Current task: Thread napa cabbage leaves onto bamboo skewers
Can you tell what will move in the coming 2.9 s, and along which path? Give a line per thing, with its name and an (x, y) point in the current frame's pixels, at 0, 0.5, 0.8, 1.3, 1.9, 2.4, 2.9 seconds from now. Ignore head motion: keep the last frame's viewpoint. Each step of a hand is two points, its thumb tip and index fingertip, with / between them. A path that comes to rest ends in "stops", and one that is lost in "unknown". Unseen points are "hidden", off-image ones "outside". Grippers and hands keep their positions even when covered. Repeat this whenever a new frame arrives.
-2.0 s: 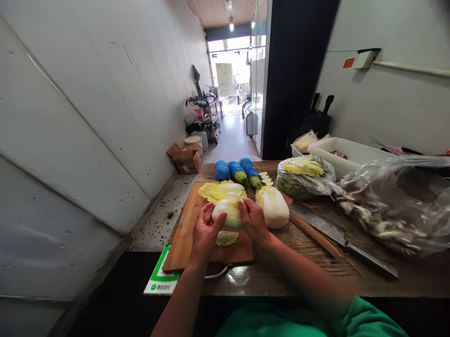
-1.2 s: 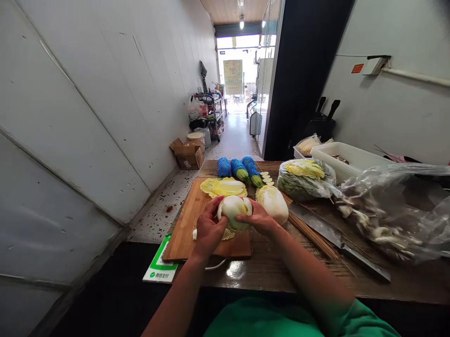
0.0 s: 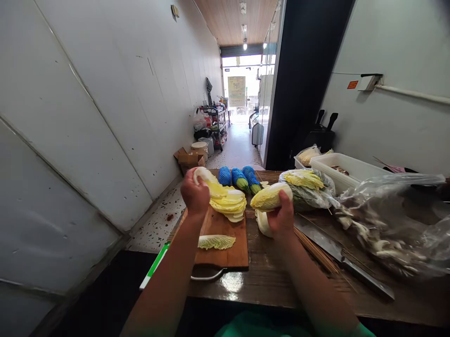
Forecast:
small napa cabbage head: (271, 197) (261, 204) (254, 210) (242, 209) (243, 216) (244, 219) (242, 221)
broad napa cabbage leaf: (208, 183) (238, 204) (235, 189) stops
left hand: (206, 180)/(207, 169) (243, 210)/(250, 191) (254, 219)/(252, 192) (242, 229)/(233, 198) (240, 238)/(234, 199) (243, 236)/(237, 201) (234, 228)/(233, 199)
right hand: (280, 191)/(279, 187) (265, 197)/(267, 188) (258, 205)/(260, 188) (239, 224)/(244, 198) (240, 229)/(247, 203) (240, 234)/(246, 206) (247, 230)/(243, 205)

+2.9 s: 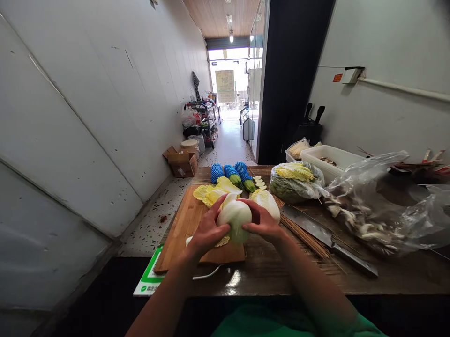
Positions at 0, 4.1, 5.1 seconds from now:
small napa cabbage head: (236, 218) (211, 232) (226, 223)
left hand: (228, 226)/(226, 196) (213, 228)/(214, 212) (230, 236)/(222, 208)
right hand: (241, 226)/(236, 202) (216, 240)/(219, 220) (235, 230)/(233, 217)

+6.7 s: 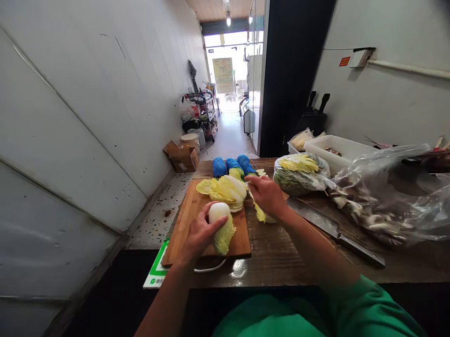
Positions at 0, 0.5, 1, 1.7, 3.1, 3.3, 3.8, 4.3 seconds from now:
small napa cabbage head: (221, 225) (209, 218) (221, 214) (228, 212) (219, 208) (204, 207) (206, 210) (215, 212)
yellow-white napa cabbage leaf: (259, 208) (232, 172) (233, 174) (233, 174) (233, 174) (233, 174) hidden hidden
yellow-white napa cabbage leaf: hidden hidden hidden hidden (242, 203) (239, 211) (232, 171) (236, 179)
left hand: (226, 218)/(220, 203) (197, 209)/(206, 202) (210, 207)/(216, 198) (237, 223)/(217, 199) (217, 211)/(208, 193) (200, 203)/(201, 195) (198, 210)/(203, 199) (215, 215)/(213, 200)
right hand: (249, 188)/(243, 185) (238, 168)/(240, 166) (223, 219)/(222, 211) (243, 217)/(234, 203) (247, 208)/(238, 198) (248, 210)/(238, 199) (238, 171)/(240, 169) (226, 219)/(218, 205)

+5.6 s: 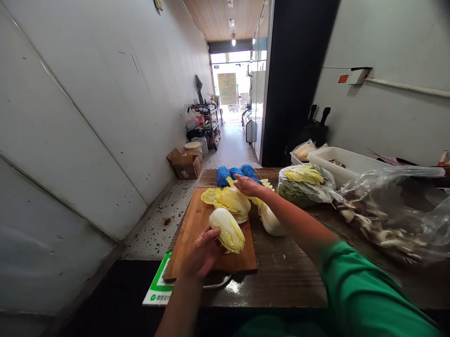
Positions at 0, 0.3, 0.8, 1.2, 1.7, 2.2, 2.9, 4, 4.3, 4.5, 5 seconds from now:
small napa cabbage head: (227, 230) (227, 229) (239, 226) (246, 233) (257, 227) (254, 228) (251, 240) (234, 261) (218, 251) (218, 254) (282, 258)
small napa cabbage leaf: hidden hidden hidden hidden (232, 232) (215, 224) stops
small napa cabbage leaf: hidden hidden hidden hidden hidden hidden hidden (255, 219) (228, 227) (234, 222) (235, 224)
steel kitchen knife: (345, 247) (345, 247) (345, 247) (345, 247) (345, 247) (345, 247) (345, 247) (345, 247) (345, 247) (345, 247) (344, 238)
left hand: (220, 230)/(223, 220) (223, 231)/(219, 217) (237, 236)/(230, 214) (240, 240)/(238, 216) (227, 220)/(222, 212) (206, 220)/(201, 209) (242, 240)/(242, 225) (237, 245)/(241, 238) (211, 249)/(215, 231) (210, 248)/(217, 232) (289, 263)/(281, 240)
right hand: (234, 183)/(234, 176) (239, 187)/(234, 180) (243, 245)/(242, 215) (246, 248)/(243, 221) (260, 230)/(254, 218) (256, 232)/(252, 219) (256, 247)/(252, 225) (262, 224)/(252, 217) (232, 226)/(228, 223) (243, 231)/(241, 223) (366, 262)/(349, 239)

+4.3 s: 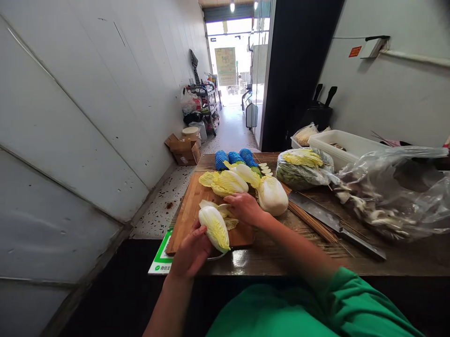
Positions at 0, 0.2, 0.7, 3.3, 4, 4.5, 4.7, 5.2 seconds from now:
small napa cabbage head: (214, 228) (214, 232) (276, 235) (300, 245) (274, 229) (270, 228) (269, 224) (230, 203)
steel kitchen knife: (335, 224) (335, 224) (336, 216) (323, 238) (349, 213) (346, 206) (348, 217) (348, 217)
left hand: (208, 227)/(212, 211) (206, 226)/(214, 212) (282, 238)/(276, 218) (309, 256)/(299, 238) (285, 238)/(273, 217) (278, 232)/(270, 215) (275, 236)/(262, 210) (232, 213)/(229, 192)
right hand: (228, 207)/(225, 204) (239, 211)/(238, 204) (356, 237)/(341, 218) (341, 243)/(332, 235) (363, 228)/(362, 223) (347, 219)/(348, 211) (279, 240)/(275, 206) (236, 209)/(232, 194)

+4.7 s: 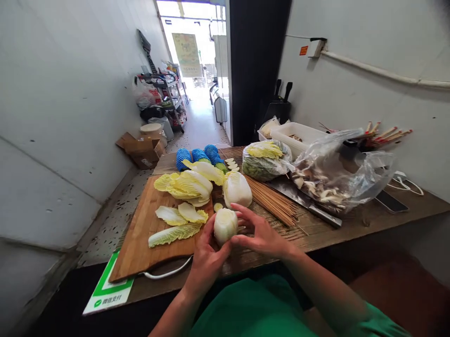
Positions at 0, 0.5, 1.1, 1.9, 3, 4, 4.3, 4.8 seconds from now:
small napa cabbage head: (226, 227) (183, 211) (179, 198) (183, 210) (189, 191) (168, 213) (166, 222) (135, 220)
frilly napa cabbage leaf: hidden hidden hidden (148, 212) (168, 222) hidden hidden (162, 238)
yellow napa cabbage leaf: hidden hidden hidden hidden hidden hidden (183, 201) (189, 215)
left hand: (232, 238)/(221, 212) (185, 223)/(182, 198) (178, 211)/(183, 189) (167, 206)/(170, 198) (164, 219)/(168, 202) (173, 218)/(159, 194) (166, 224)/(162, 203) (137, 210)/(139, 205)
right hand: (234, 243)/(231, 207) (192, 217)/(187, 200) (184, 203)/(183, 190) (187, 204)/(188, 197) (199, 196)/(206, 181) (182, 226)/(176, 203) (194, 210)/(189, 197) (194, 214)/(201, 218)

